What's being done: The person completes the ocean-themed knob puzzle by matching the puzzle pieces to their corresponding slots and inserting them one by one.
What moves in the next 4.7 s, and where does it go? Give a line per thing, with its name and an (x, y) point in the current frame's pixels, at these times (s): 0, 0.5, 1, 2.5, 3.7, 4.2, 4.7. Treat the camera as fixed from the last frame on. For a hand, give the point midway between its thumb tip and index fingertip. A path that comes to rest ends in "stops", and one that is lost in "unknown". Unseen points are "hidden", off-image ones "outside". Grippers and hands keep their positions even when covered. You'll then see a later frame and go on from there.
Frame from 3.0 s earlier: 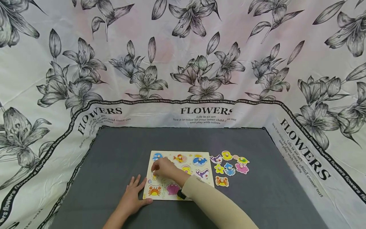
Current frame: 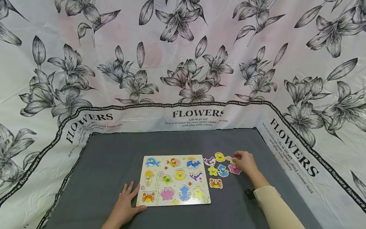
green turtle puzzle piece: (232, 160) (231, 160) (233, 158) (196, 159) (165, 174) (163, 177) (162, 176)
right hand: (235, 157) (235, 159) (236, 157) (198, 159) (169, 173) (165, 177) (166, 178)

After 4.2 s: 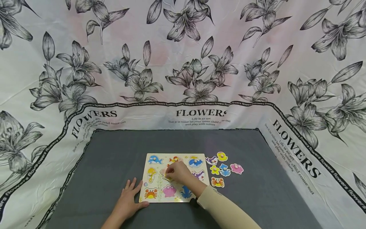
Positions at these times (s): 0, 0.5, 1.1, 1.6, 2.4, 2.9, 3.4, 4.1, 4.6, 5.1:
round yellow fish puzzle piece: (222, 156) (222, 156) (222, 156) (222, 156) (222, 156) (221, 156) (222, 155) (213, 156) (198, 162) (184, 169)
right hand: (168, 175) (169, 176) (177, 168) (195, 162) (225, 156) (223, 154) (224, 153) (214, 154) (198, 160) (187, 166)

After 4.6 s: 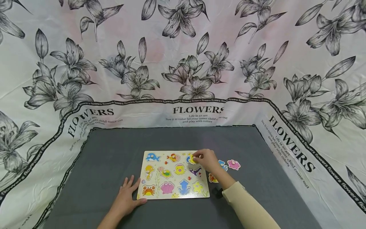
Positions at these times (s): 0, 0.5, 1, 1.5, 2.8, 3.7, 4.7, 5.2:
round yellow fish puzzle piece: (196, 158) (182, 166) (179, 169) stops
purple whale puzzle piece: (209, 157) (209, 157) (209, 157) (209, 157) (207, 157) (208, 156) (197, 168) (195, 171)
right hand: (195, 157) (184, 163) (181, 168) (180, 168) (208, 153) (211, 156) (200, 169) (198, 172)

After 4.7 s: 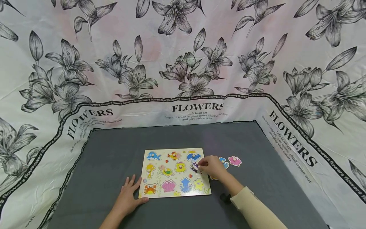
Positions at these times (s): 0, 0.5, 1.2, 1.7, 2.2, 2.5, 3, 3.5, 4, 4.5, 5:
orange crab puzzle piece: (213, 177) (213, 177) (213, 177) (213, 177) (213, 177) (213, 177) (214, 174) (205, 168) (188, 165) (163, 174) (151, 182)
right hand: (200, 166) (199, 170) (199, 170) (210, 158) (223, 157) (220, 165) (216, 174) (208, 168) (190, 166) (165, 175) (153, 183)

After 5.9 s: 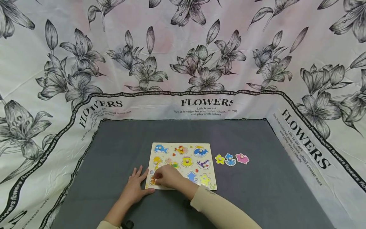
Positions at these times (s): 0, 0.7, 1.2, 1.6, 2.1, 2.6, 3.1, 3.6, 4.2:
pink octopus puzzle piece: (242, 158) (242, 158) (242, 158) (243, 158) (243, 158) (239, 154) (219, 158) (196, 160) (174, 177)
right hand: (158, 179) (195, 159) (237, 152) (245, 156) (243, 156) (240, 151) (218, 155) (196, 158) (177, 173)

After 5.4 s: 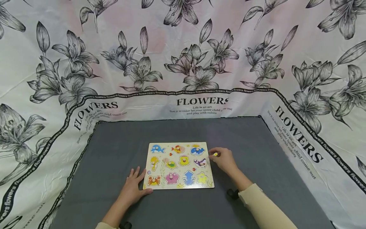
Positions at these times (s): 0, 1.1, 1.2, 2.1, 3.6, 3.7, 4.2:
blue squid puzzle piece: hidden (215, 158) (211, 160) (189, 178) stops
yellow starfish puzzle piece: (216, 155) (216, 155) (216, 155) (216, 155) (215, 157) (215, 157) (207, 170)
right hand: (211, 154) (216, 156) (212, 159) (189, 175) (218, 156) (218, 156) (209, 168)

